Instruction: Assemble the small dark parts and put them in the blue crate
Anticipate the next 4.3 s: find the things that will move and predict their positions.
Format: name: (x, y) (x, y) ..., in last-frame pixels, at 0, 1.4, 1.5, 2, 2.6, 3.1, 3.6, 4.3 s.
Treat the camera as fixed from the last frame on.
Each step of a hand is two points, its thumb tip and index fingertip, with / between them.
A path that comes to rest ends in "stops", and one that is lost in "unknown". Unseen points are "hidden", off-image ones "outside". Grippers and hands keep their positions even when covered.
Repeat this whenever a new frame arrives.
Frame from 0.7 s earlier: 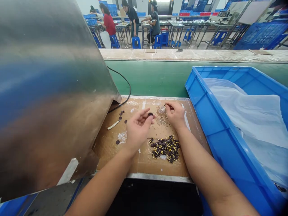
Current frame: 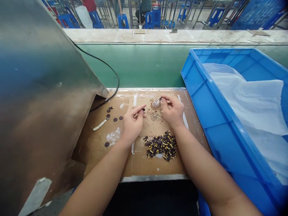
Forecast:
small dark and yellow plastic piece: (160, 98) (157, 97) (159, 94) (170, 95) (163, 104) (155, 109) (153, 113) (148, 112)
small dark round disc: (144, 110) (146, 109) (145, 108) (144, 108) (145, 109) (149, 111) (144, 111) (144, 111)
left hand: (145, 111)/(146, 105) (148, 111)/(146, 110) (146, 110)/(144, 109) (143, 108)/(143, 109) (145, 110)/(145, 110) (150, 114)/(149, 110) (144, 111)/(144, 110) (143, 111)/(142, 109)
right hand: (163, 99)/(160, 97) (161, 98)/(156, 95) (164, 97)/(159, 92) (178, 101)/(175, 93) (165, 104)/(164, 102) (159, 108)/(159, 107) (156, 113)/(156, 111) (151, 116)/(149, 110)

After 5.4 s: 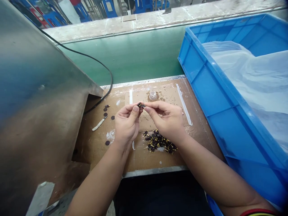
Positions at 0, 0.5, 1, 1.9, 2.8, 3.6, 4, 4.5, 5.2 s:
left hand: (141, 107)/(139, 105) (142, 109)/(140, 105) (145, 110)/(143, 104) (144, 110)/(143, 104) (142, 111)/(140, 107) (140, 112)/(139, 107) (140, 111)/(138, 108) (142, 115)/(139, 108) (140, 115)/(140, 108)
right hand: (147, 109)/(142, 104) (149, 109)/(143, 105) (149, 107)/(145, 106) (149, 109)/(146, 108) (147, 113)/(144, 112) (146, 118)/(140, 115) (146, 118)/(138, 116) (146, 119)/(140, 118) (146, 118)/(143, 116)

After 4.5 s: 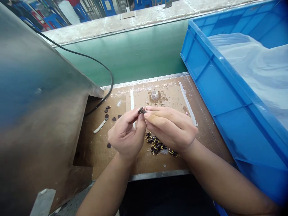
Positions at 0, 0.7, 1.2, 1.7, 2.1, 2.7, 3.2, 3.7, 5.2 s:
small dark and yellow plastic piece: (144, 112) (143, 111) (142, 113) (142, 112) (143, 114) (150, 110) (174, 100) (174, 101) hidden
small dark round disc: (141, 110) (141, 110) (140, 112) (140, 112) (141, 113) (151, 108) (174, 103) (174, 103) hidden
left hand: (143, 117)/(141, 110) (142, 117)/(141, 111) (140, 117)/(140, 112) (143, 117)/(142, 110) (141, 117)/(143, 111) (148, 113)/(147, 108) (150, 115)/(150, 110) (148, 115)/(149, 111) (156, 121)/(153, 114)
right hand: (148, 122)/(141, 122) (148, 121)/(144, 120) (147, 122)/(142, 122) (150, 121)/(143, 120) (148, 123)/(141, 121) (156, 106)/(149, 99) (176, 100)/(171, 98) (185, 103)/(179, 91) unknown

